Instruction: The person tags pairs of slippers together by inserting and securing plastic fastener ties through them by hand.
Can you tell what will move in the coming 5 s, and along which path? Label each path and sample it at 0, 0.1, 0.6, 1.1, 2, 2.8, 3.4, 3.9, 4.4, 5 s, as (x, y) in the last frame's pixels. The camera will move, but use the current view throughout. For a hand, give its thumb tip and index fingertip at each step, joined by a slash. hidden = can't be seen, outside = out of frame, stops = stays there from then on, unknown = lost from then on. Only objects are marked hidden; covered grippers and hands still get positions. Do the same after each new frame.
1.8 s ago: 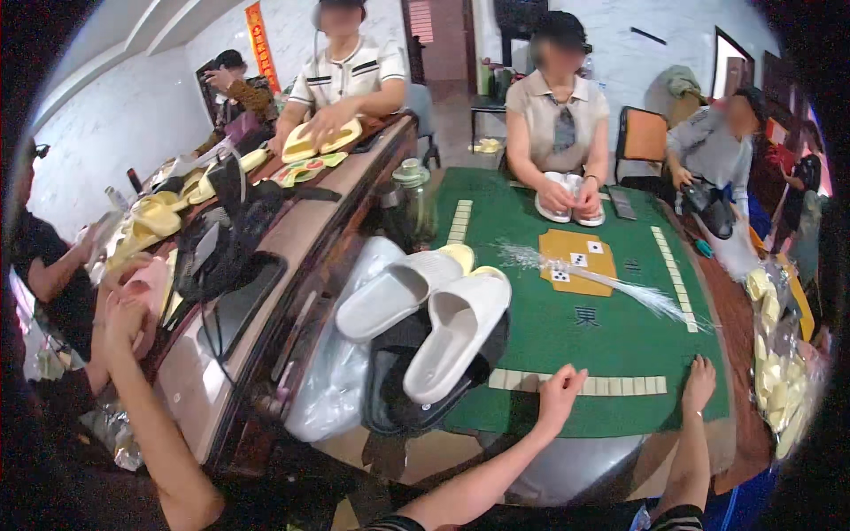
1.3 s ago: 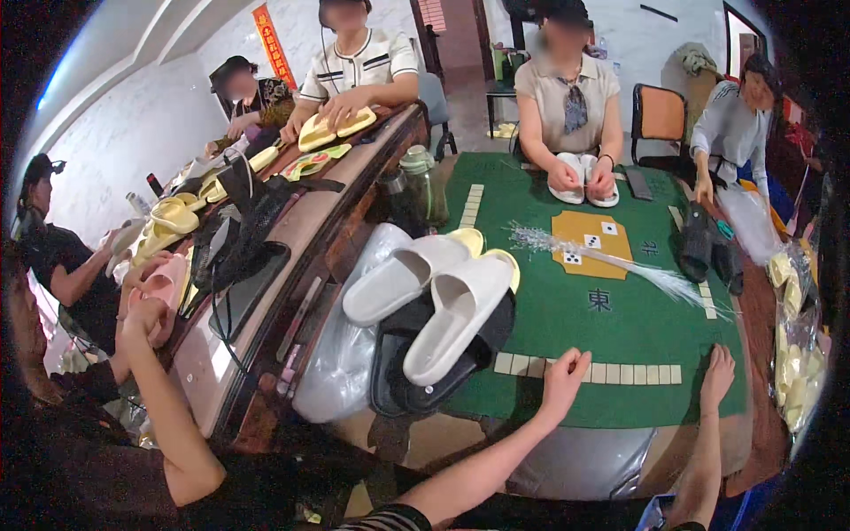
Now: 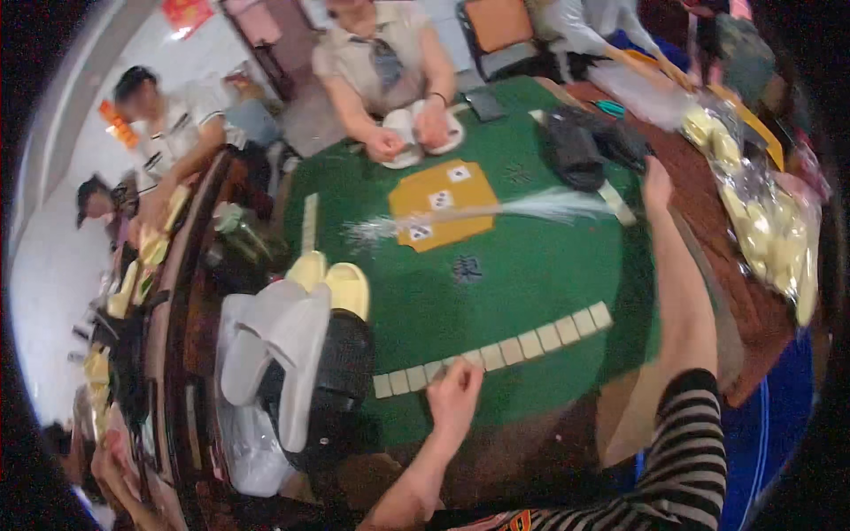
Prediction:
black slipper: (622, 142) (637, 149) (620, 119) (570, 72) (553, 430) (526, 455) (528, 455) (533, 461) (533, 461) (524, 448)
black slipper: (572, 149) (572, 149) (578, 152) (595, 294) (561, 345) (484, 387) (495, 385) (471, 398) stops
left hand: (482, 364)/(472, 375) (492, 367)/(484, 375) (497, 358)/(485, 368) (464, 359)/(459, 352) (526, 388)/(523, 353) (486, 415)/(489, 393) (496, 432)/(489, 405) (510, 498)/(518, 478) (497, 491)/(508, 479) (511, 462)/(514, 446)
right hand: (652, 161)/(648, 157) (659, 163)/(657, 163) (651, 126)/(637, 125) (677, 93)/(633, 88) (630, 334)/(613, 350) (578, 376)/(562, 381) (601, 367)/(582, 367) (533, 492)/(547, 480) (572, 480)/(559, 480) (610, 440)/(617, 440)

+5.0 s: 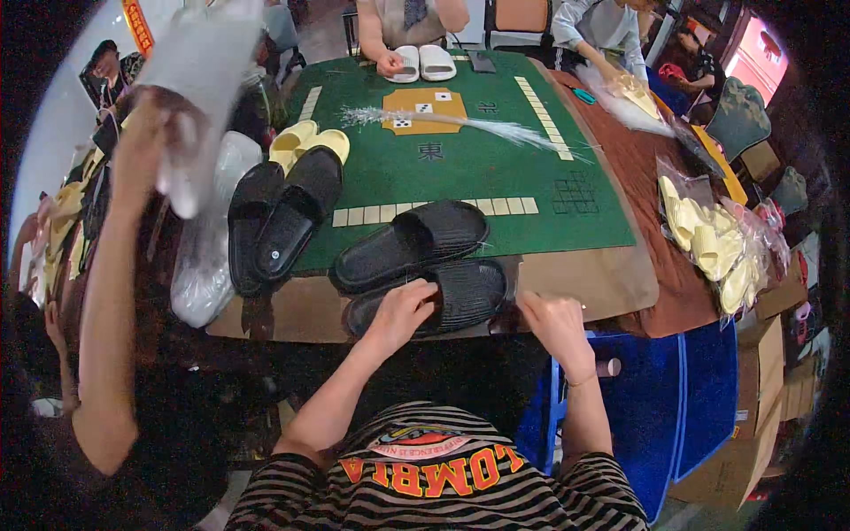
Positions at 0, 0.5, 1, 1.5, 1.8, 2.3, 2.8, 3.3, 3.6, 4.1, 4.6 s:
black slipper: (445, 297) (443, 301) (416, 308) stops
left hand: (432, 303)/(436, 289) (429, 301)/(434, 290) (361, 279)/(363, 280) (386, 279)/(381, 265) (408, 330)/(404, 320) (393, 359)/(399, 330) (376, 341)/(375, 335) (317, 303)/(318, 311) (323, 267)/(329, 264) (398, 248)/(406, 237) (414, 260)/(440, 246)
right hand: (524, 304)/(530, 306) (506, 301)/(513, 302) (569, 291)/(568, 290) (518, 293)/(514, 288) (505, 294)/(503, 288) (503, 294)/(504, 289) (505, 297)/(508, 291) (555, 277)/(554, 281) (531, 241)/(527, 241) (474, 225)/(470, 225) (468, 229)/(466, 223)

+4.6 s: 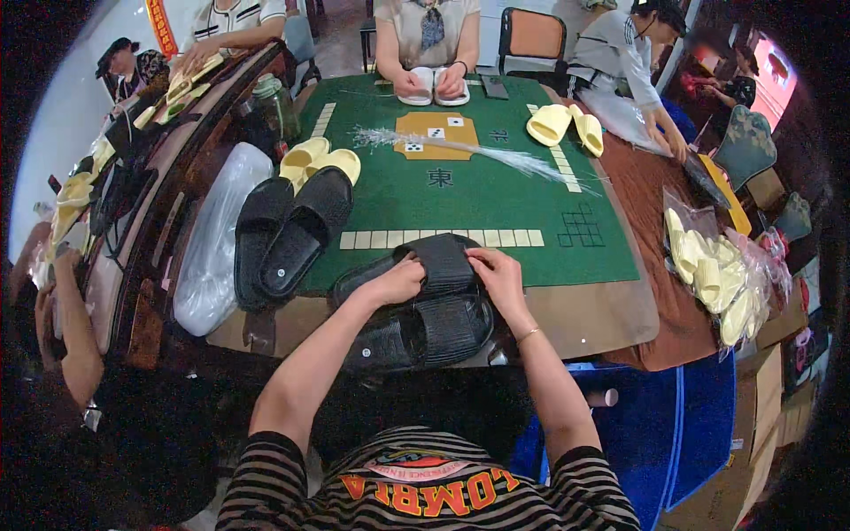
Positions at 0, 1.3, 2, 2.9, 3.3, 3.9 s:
black slipper: (420, 333) (423, 336) (286, 190) stops
black slipper: (425, 267) (417, 270) (236, 187) (250, 179) stops
left hand: (417, 284)/(443, 271) (419, 307)/(423, 286) (270, 164)/(256, 147) (453, 292)/(459, 268) (408, 267)/(412, 264) (417, 271)/(414, 267)
right hand: (472, 258)/(470, 250) (573, 238)/(571, 232) (566, 237)/(561, 231) (468, 280)/(467, 277) (520, 235)/(517, 238) (454, 271)/(449, 251)

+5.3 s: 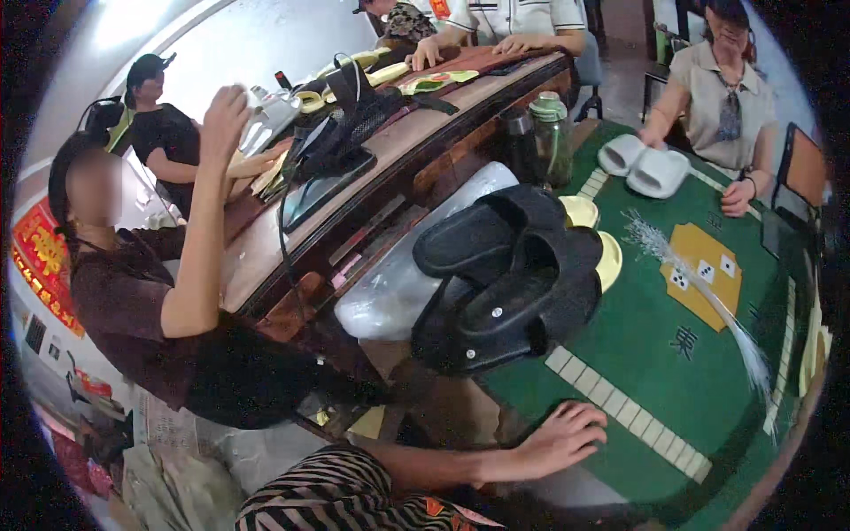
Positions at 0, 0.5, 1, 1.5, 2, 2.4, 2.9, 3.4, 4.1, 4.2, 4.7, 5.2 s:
yellow slipper: hidden hidden outside (559, 483) (560, 491) (562, 492) (562, 484) (561, 490) (558, 482) stops
yellow slipper: hidden (700, 473) (620, 504) (609, 436) (602, 449) (596, 447) (596, 447) (596, 447) (596, 447) (596, 447) (596, 447) (603, 447)
left hand: (592, 448)/(597, 437) (571, 405)/(579, 397) (579, 450)/(592, 447) (576, 448)/(591, 445) (573, 462)/(601, 443) (558, 493)/(567, 485) (569, 491)/(585, 485) (553, 492)/(566, 484) (523, 451)/(543, 435) (516, 435)/(537, 417) (577, 422)/(584, 411) (549, 429)/(554, 429)

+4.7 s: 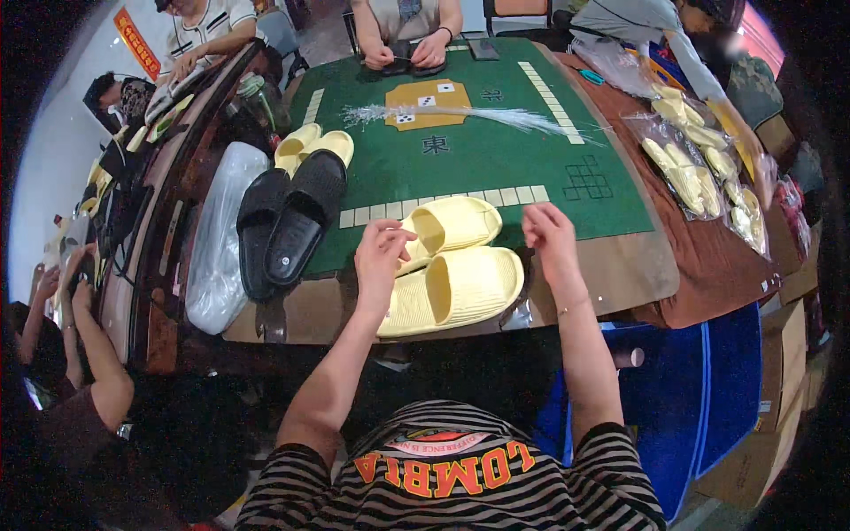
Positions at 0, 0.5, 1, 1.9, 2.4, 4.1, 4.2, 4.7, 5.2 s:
left hand: (402, 235)/(401, 226) (391, 258)/(395, 255) (431, 241)/(442, 234) (433, 245)/(445, 240) (432, 242)/(444, 235) (441, 260)/(438, 247) stops
right hand: (531, 207)/(527, 213) (495, 214)/(491, 219) (492, 216)/(487, 216) (491, 217)/(482, 216) (499, 225)/(494, 219) (503, 224)/(505, 222) (502, 227)/(502, 226) (523, 211)/(520, 215) (591, 210)/(586, 210)

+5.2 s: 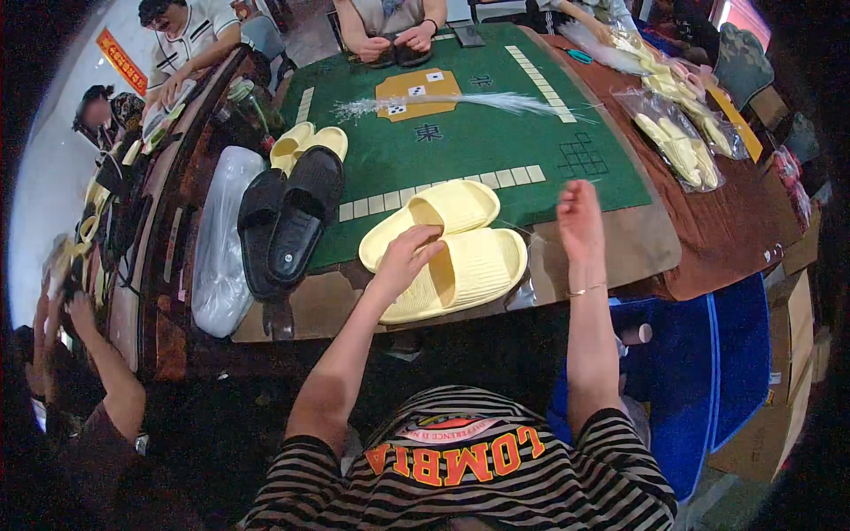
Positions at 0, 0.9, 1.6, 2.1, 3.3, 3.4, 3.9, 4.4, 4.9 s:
yellow slipper: (450, 276) (450, 276) (450, 276) (453, 276) (280, 174) stops
yellow slipper: (430, 218) (422, 227) (422, 227) (434, 220) (248, 178) stops
pair of yellow slippers: hidden hidden (524, 56) (524, 56) (524, 56) (524, 56) (524, 56) (510, 67) (498, 50)
left hand: (442, 244)/(439, 230) (521, 239)/(519, 233) (514, 224)/(509, 214) (445, 245)/(445, 232) (448, 214)/(448, 187) (449, 215)/(448, 188) (443, 221)/(447, 193) (441, 215)/(446, 189) (441, 209)/(444, 189)
right hand: (586, 185)/(582, 186) (537, 239)/(540, 238) (583, 224)/(577, 224) (584, 217)/(571, 221) (539, 121)/(539, 129) (536, 105)/(536, 110) (532, 67)/(535, 71) (542, 80)/(544, 81) (529, 26)/(522, 31)

